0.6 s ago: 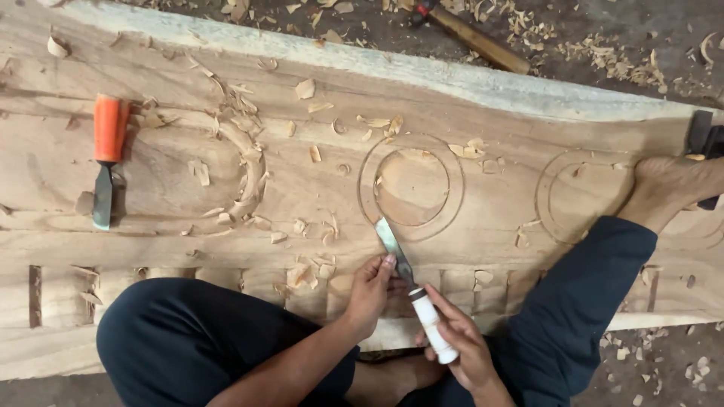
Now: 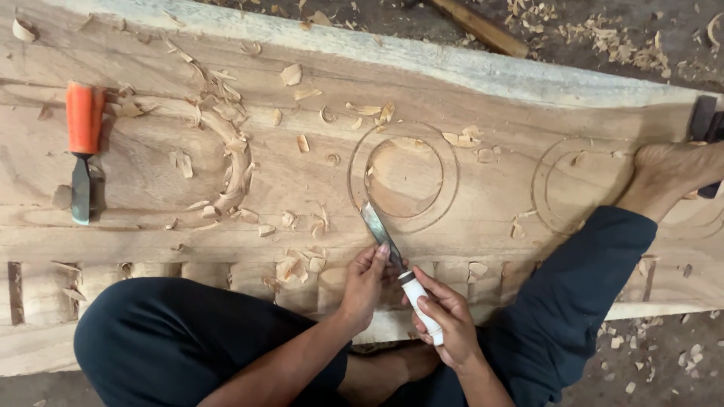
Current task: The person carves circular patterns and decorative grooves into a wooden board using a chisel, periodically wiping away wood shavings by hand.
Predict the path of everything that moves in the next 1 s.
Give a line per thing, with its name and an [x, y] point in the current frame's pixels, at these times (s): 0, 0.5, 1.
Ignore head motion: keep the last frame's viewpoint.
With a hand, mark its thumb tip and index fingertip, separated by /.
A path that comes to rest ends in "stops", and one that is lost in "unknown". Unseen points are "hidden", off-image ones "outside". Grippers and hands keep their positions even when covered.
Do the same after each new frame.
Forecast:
white-handled chisel: [405, 275] [384, 296] [407, 283]
left hand: [384, 249]/[395, 260] [358, 257]/[376, 271] [393, 255]/[396, 265]
right hand: [421, 302]/[416, 270] [406, 326]/[402, 291] [423, 306]/[416, 277]

